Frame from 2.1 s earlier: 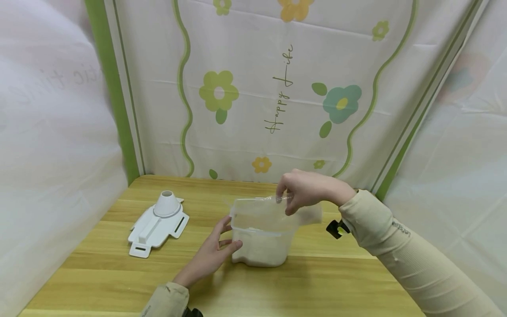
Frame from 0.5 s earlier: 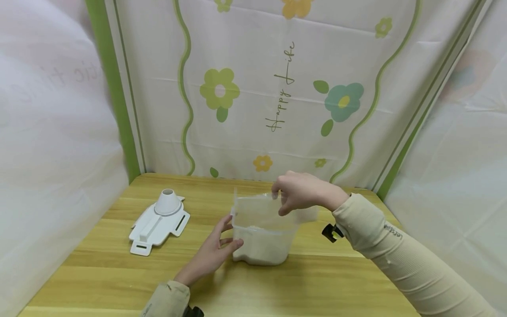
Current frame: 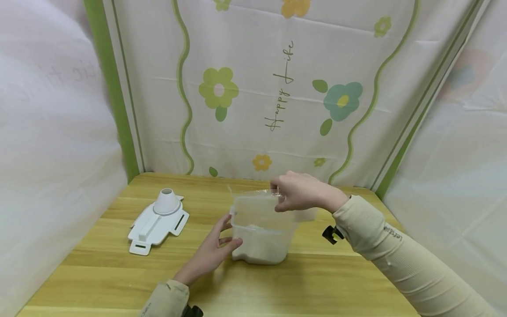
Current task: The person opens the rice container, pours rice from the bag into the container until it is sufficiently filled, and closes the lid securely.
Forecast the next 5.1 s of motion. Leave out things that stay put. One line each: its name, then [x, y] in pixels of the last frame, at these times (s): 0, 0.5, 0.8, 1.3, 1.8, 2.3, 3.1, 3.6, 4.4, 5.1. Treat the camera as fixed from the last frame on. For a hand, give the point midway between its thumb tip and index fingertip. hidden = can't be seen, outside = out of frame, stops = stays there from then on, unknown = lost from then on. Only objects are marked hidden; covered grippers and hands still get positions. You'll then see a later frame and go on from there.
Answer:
clear plastic rice bag: [273, 209] [271, 211] [274, 212] [282, 213] [275, 214] [275, 213] [274, 213] [274, 213] stops

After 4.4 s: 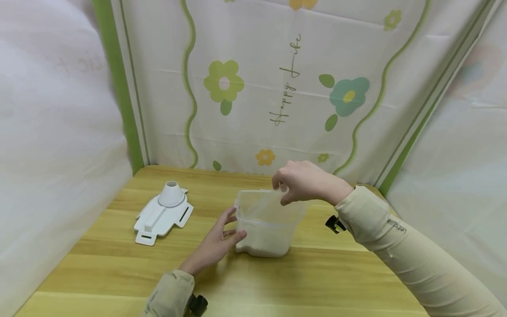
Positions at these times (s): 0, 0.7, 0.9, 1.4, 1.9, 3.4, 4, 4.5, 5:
clear plastic rice bag: [279, 206] [279, 204] [280, 204] [283, 204] [285, 204] [290, 199] stops
right hand: [279, 199] [280, 197] [282, 196] [285, 196] [288, 197] [294, 193] [294, 194] [297, 193] [304, 194]

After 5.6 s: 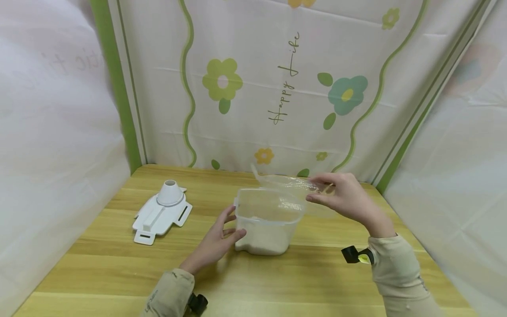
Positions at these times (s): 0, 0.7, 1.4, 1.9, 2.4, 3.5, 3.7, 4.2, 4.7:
clear plastic rice bag: [293, 194] [299, 190] [300, 189] [304, 191] [306, 191] [318, 190] [324, 189] [337, 189] [348, 194]
right hand: [308, 192] [314, 197] [316, 197] [317, 200] [318, 200] [330, 194] [335, 193] [347, 195] [357, 200]

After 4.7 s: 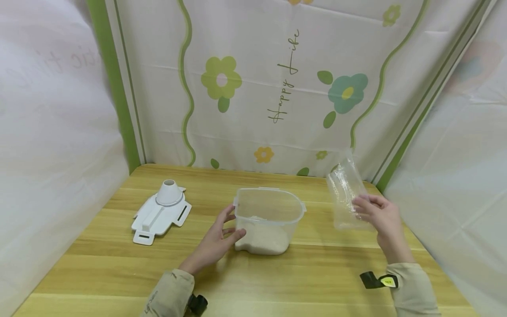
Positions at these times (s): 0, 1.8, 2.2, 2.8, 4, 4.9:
clear plastic rice bag: [349, 194] hidden [357, 224] stops

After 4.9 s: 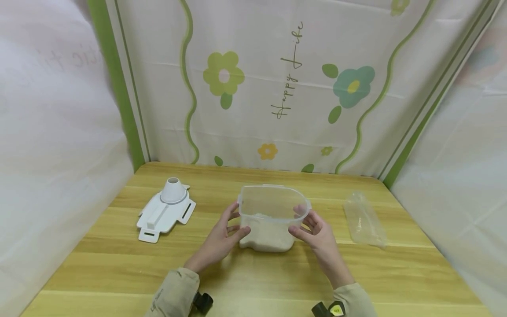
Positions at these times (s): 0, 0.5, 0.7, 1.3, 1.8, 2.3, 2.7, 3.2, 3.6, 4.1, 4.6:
left hand: [243, 216] [243, 215] [243, 216] [219, 202] [168, 191] [158, 201] [158, 200] [159, 202] [160, 204] stops

